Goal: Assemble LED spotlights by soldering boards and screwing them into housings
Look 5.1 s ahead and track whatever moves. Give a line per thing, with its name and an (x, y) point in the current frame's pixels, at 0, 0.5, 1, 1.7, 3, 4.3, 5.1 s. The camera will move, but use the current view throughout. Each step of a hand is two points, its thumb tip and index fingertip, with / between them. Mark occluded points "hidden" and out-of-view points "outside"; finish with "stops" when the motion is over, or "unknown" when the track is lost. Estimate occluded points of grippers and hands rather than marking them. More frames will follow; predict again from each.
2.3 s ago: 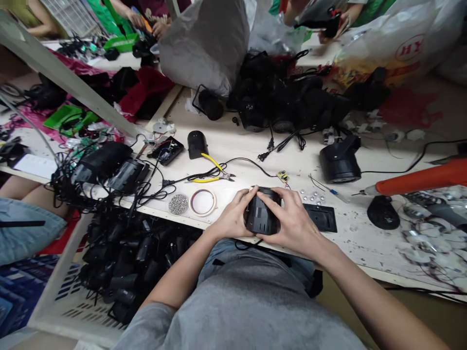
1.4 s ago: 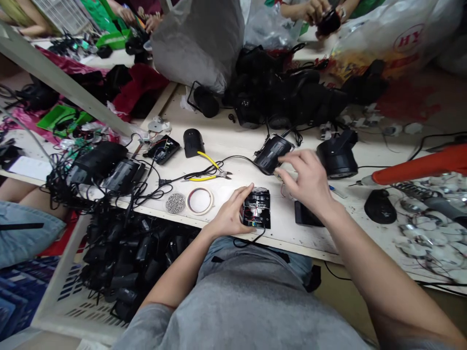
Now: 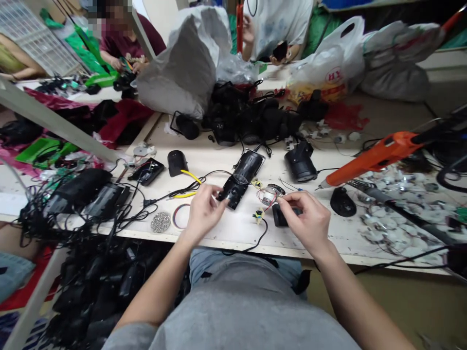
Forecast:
white round LED board module: (271, 195) (300, 201) (301, 214) (289, 215) stops
black round lens disc: (276, 190) (303, 194) (305, 209) (294, 215) stops
small driver board with black power cord: (259, 215) (272, 225) (268, 214) (270, 229) hidden hidden hidden
soldering iron: (398, 206) (398, 206) (398, 206) (398, 206) hidden (360, 300) (353, 303)
left hand: (227, 204)/(225, 192) (252, 256)/(254, 259) (240, 248)/(242, 236) (279, 232)/(280, 226) (287, 227)/(285, 226) (287, 230)/(285, 228) (287, 230)/(284, 231)
right hand: (282, 197)/(284, 202) (305, 211)/(304, 211) (308, 225)/(307, 224) (300, 230)/(294, 231) unknown

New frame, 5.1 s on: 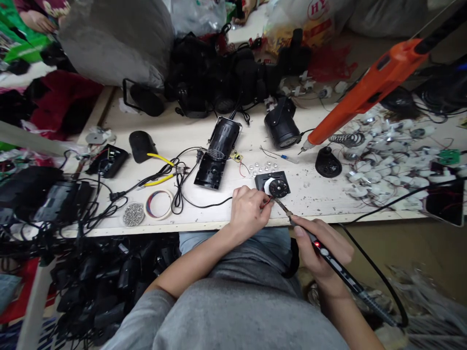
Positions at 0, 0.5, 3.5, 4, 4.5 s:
small driver board with black power cord: hidden (255, 206) (243, 210) (247, 209) hidden
soldering iron: (334, 262) (409, 273) hidden hidden (372, 271)
left hand: (270, 202)/(267, 203) (268, 205)/(262, 204) (238, 181)/(239, 181) (253, 197)/(248, 176) (270, 202)/(267, 207)
right hand: (296, 225)/(289, 217) (371, 224)/(369, 213) unknown

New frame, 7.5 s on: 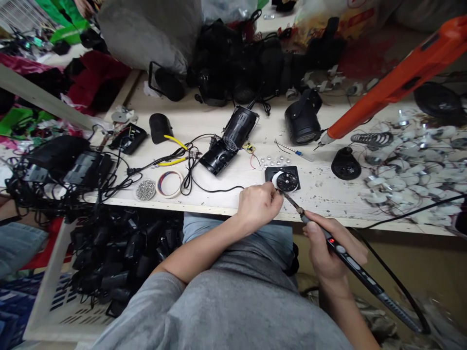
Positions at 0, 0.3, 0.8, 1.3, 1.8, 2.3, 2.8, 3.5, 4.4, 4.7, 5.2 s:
soldering iron: (341, 253) (341, 254) (349, 262) (367, 270) (361, 268) (350, 254) (345, 247) (349, 251) (367, 259) (372, 261) (368, 258)
right hand: (308, 223)/(305, 213) (308, 223)/(305, 213) (312, 230)/(311, 219) (325, 233)/(325, 223) (320, 231)/(318, 222) (310, 219)/(306, 210) (306, 217)/(302, 208) (311, 221)/(309, 212) (322, 225)/(319, 216) (322, 226)/(320, 217) (316, 222)/(313, 214)

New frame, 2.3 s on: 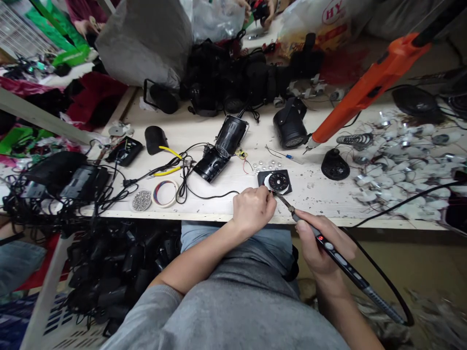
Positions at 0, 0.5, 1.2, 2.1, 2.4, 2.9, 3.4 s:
soldering iron: (333, 253) (328, 246) (333, 250) (350, 257) (353, 259) (348, 256) (338, 246)
right hand: (301, 221)/(295, 212) (298, 219)/(292, 210) (302, 223)/(299, 215) (313, 227)/(308, 218) (313, 227)/(309, 218) (307, 224)/(302, 216) (303, 221)/(296, 213)

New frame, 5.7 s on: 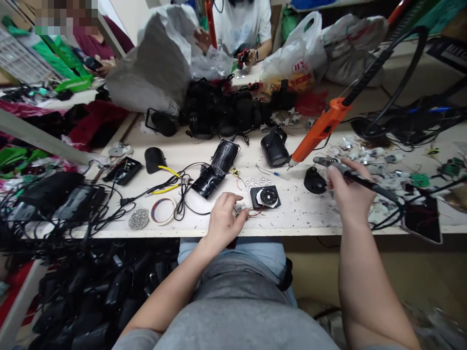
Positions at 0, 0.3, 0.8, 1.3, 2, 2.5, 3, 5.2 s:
black round lens disc: (269, 196) (269, 196) (269, 196) (269, 196) (269, 200) (269, 200) (270, 200) (186, 222)
orange electric screwdriver: (320, 130) (320, 130) (320, 130) (330, 145) (343, 160) (339, 161) hidden hidden
left hand: (246, 208)/(243, 201) (267, 211)/(262, 190) (261, 217)/(259, 185) (267, 215)/(260, 183) (276, 212)/(269, 194) (276, 212)/(269, 194) (277, 212)/(272, 194) (194, 223)/(182, 215)

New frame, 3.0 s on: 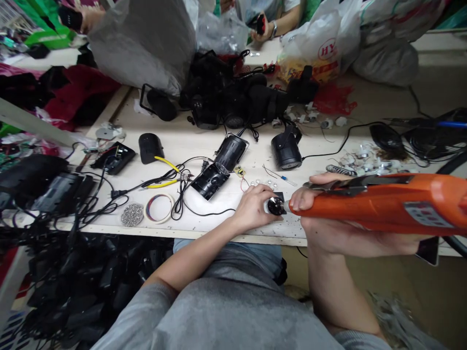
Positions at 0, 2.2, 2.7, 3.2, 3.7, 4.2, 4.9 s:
white round LED board module: (271, 206) (269, 210) (269, 210) (269, 210) (269, 201) (266, 204) (260, 208)
black round lens disc: (275, 206) (183, 221) (177, 212) (176, 210) (178, 207) stops
orange electric screwdriver: hidden hidden hidden (354, 213) (423, 246) (386, 223) (349, 207)
left hand: (281, 220)/(279, 200) (192, 223)/(179, 214) (184, 212)/(170, 205) (197, 207)/(186, 195) (296, 224)/(289, 224) (277, 216)/(280, 204) (259, 211)/(256, 201)

